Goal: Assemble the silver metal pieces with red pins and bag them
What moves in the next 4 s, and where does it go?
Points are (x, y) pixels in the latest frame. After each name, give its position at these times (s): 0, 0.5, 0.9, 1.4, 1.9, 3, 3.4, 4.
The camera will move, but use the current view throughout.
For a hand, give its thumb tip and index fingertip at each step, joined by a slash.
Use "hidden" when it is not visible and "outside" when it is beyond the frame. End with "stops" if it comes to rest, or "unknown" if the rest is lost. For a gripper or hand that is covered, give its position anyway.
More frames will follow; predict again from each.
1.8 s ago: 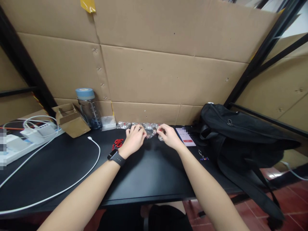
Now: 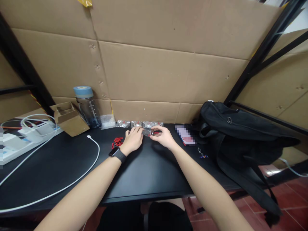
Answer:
silver disc with red pin: (155, 133) (159, 134) (160, 137) (159, 137) (153, 137) (150, 133) (149, 135) hidden
silver disc with red pin: (157, 134) (160, 135) (161, 139) (160, 139) (154, 138) (151, 134) (150, 135) hidden
left hand: (143, 135)/(145, 131) (147, 144)/(146, 143) (148, 148)/(153, 143) (148, 149)/(154, 145) (146, 151)/(154, 146) (145, 135)/(144, 137) (144, 136)/(142, 138) (148, 137)/(148, 135)
right hand: (150, 137)/(151, 129) (158, 140)/(154, 127) (158, 145)/(155, 130) (157, 144)/(155, 136) (153, 140)/(152, 134) (156, 134)/(155, 136) (155, 135)/(156, 136) (153, 135)/(149, 133)

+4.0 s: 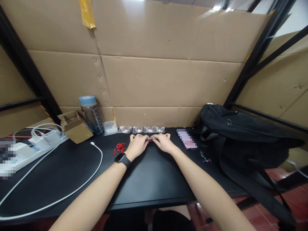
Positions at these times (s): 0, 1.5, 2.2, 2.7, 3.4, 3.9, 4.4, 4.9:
silver metal disc: hidden (158, 134) (148, 136) (148, 136) (149, 136) (148, 137) (149, 138) (151, 141)
small red pin: hidden (140, 135) (146, 137) (146, 136) (148, 136) (148, 136) (149, 138) (148, 140)
left hand: (149, 142)/(150, 140) (140, 136)/(139, 137) (146, 136)/(146, 136) (145, 136)/(146, 136) (148, 137)/(149, 137) (148, 137)/(148, 138) (148, 138)/(148, 140) (149, 147)/(151, 135)
right hand: (154, 139)/(150, 138) (158, 139)/(157, 131) (147, 143)/(149, 134) (147, 142)/(150, 134) (148, 143)/(151, 137) (148, 143)/(150, 138) (150, 140)/(149, 140) (152, 141)/(151, 142)

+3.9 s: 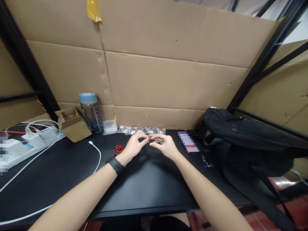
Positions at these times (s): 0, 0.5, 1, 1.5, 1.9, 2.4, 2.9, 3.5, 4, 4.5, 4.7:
silver metal disc: (149, 139) (151, 140) (152, 143) (148, 141) (150, 150) stops
small red pin: (149, 138) (150, 140) (149, 142) (152, 141) (153, 148) stops
silver metal disc: hidden hidden hidden hidden hidden (162, 142) (163, 142) (163, 142) (163, 142) (158, 135) (153, 136)
small red pin: hidden hidden hidden hidden hidden hidden hidden hidden (114, 148) (137, 137) (145, 136)
left hand: (150, 139)/(150, 140) (150, 140)/(150, 142) (150, 149)/(153, 137) (149, 146)/(149, 138) (144, 147)/(145, 142) (120, 149)/(123, 146) (116, 148)/(115, 146) (112, 145)/(107, 148) (112, 152)/(112, 148) (135, 136)/(133, 137) (145, 137)/(145, 136)
right hand: (150, 145)/(152, 140) (152, 142)/(150, 143) (154, 144)/(153, 144) (156, 142)/(156, 143) (153, 148)/(153, 149) (163, 147)/(159, 141) (166, 146)/(161, 142) (165, 146)/(161, 142) (166, 146)/(162, 141) (160, 141)/(157, 135) (154, 143)/(153, 134)

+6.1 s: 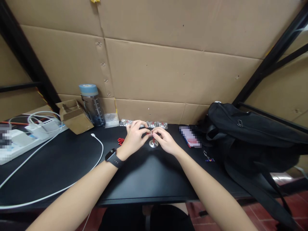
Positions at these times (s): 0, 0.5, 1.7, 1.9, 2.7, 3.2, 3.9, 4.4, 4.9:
silver metal disc: (154, 143) (154, 143) (155, 131) (151, 133) (151, 138) (153, 136) (156, 133) (160, 131) (165, 133)
small red pin: (154, 141) hidden (156, 131) (153, 133) (151, 139) (150, 140) (153, 137) (157, 135) hidden
silver metal disc: (152, 133) (152, 136) (146, 131) (149, 133) (150, 137) (154, 135) (157, 132) (161, 130) (166, 132)
small red pin: (150, 133) hidden (145, 131) (148, 133) (154, 134) (157, 136) (160, 133) (163, 131) (167, 131)
small clear plastic bag: hidden hidden hidden hidden hidden (111, 119) (112, 120) (113, 119) (153, 137)
left hand: (150, 134)/(150, 134) (152, 140)/(152, 141) (146, 130)/(145, 132) (149, 133)/(149, 133) (150, 137)/(149, 138) (139, 133)/(140, 131) (113, 126)/(113, 124) (111, 120)/(112, 120) (153, 144)/(152, 144)
right hand: (154, 134)/(153, 137) (153, 137)/(153, 140) (157, 132)/(156, 132) (153, 134)/(152, 134) (152, 138)/(149, 132) (151, 139)/(150, 133) (154, 138)/(154, 130) (157, 136)/(157, 127) (163, 137)/(162, 129)

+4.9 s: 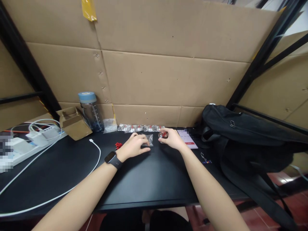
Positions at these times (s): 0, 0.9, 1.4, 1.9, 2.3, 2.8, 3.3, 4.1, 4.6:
silver metal disc: (162, 135) (159, 142) (155, 143) (150, 141) (146, 140) (146, 140) (146, 141) (148, 139) (148, 144)
silver metal disc: (163, 135) (160, 142) (156, 142) (151, 141) (146, 139) (147, 140) (146, 140) (149, 139) (148, 144)
small red pin: (164, 134) (158, 141) hidden hidden hidden hidden hidden hidden hidden
left hand: (149, 147)/(149, 147) (145, 150)/(152, 146) (143, 153)/(153, 151) (141, 152)/(152, 152) (138, 151)/(149, 150) (135, 149)/(145, 153) (142, 146)/(141, 145) (142, 142)/(141, 137) (146, 146)/(148, 143)
right hand: (159, 140)/(159, 132) (156, 149)/(157, 144) (153, 150)/(154, 144) (154, 145)/(153, 139) (150, 142)/(152, 135) (147, 143)/(149, 134) (151, 145)/(150, 144) (154, 144)/(151, 135) (150, 150)/(148, 143)

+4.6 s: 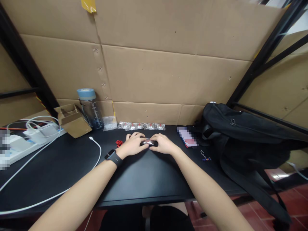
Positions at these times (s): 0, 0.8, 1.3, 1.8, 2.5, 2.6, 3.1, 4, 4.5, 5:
silver metal disc: (149, 142) (138, 127) hidden hidden hidden hidden hidden hidden hidden hidden
silver metal disc: (149, 142) (139, 127) hidden hidden hidden hidden hidden hidden hidden hidden
small clear plastic bag: (148, 142) (137, 127) (132, 125) (129, 126) stops
silver metal disc: hidden (162, 137) (163, 137) (161, 139) (161, 138) (161, 138) (159, 136) (155, 139) (149, 136) (147, 134)
small red pin: hidden hidden hidden hidden (121, 144) (122, 144) (127, 135) (143, 144) (147, 137) (147, 135)
left hand: (147, 144)/(149, 141) (134, 127)/(133, 130) (140, 123)/(136, 124) (118, 146)/(120, 141) (120, 145)/(122, 144) (121, 145)/(121, 144) (131, 134)/(130, 133) (140, 142)/(141, 144) (148, 139)/(149, 137) (148, 136)/(149, 136)
right hand: (151, 148)/(149, 141) (162, 135)/(159, 130) (164, 139)/(163, 133) (162, 142)/(160, 136) (161, 140)/(160, 133) (161, 140)/(160, 133) (160, 141)/(158, 134) (156, 144)/(154, 136) (151, 140)/(150, 133) (149, 140)/(149, 131)

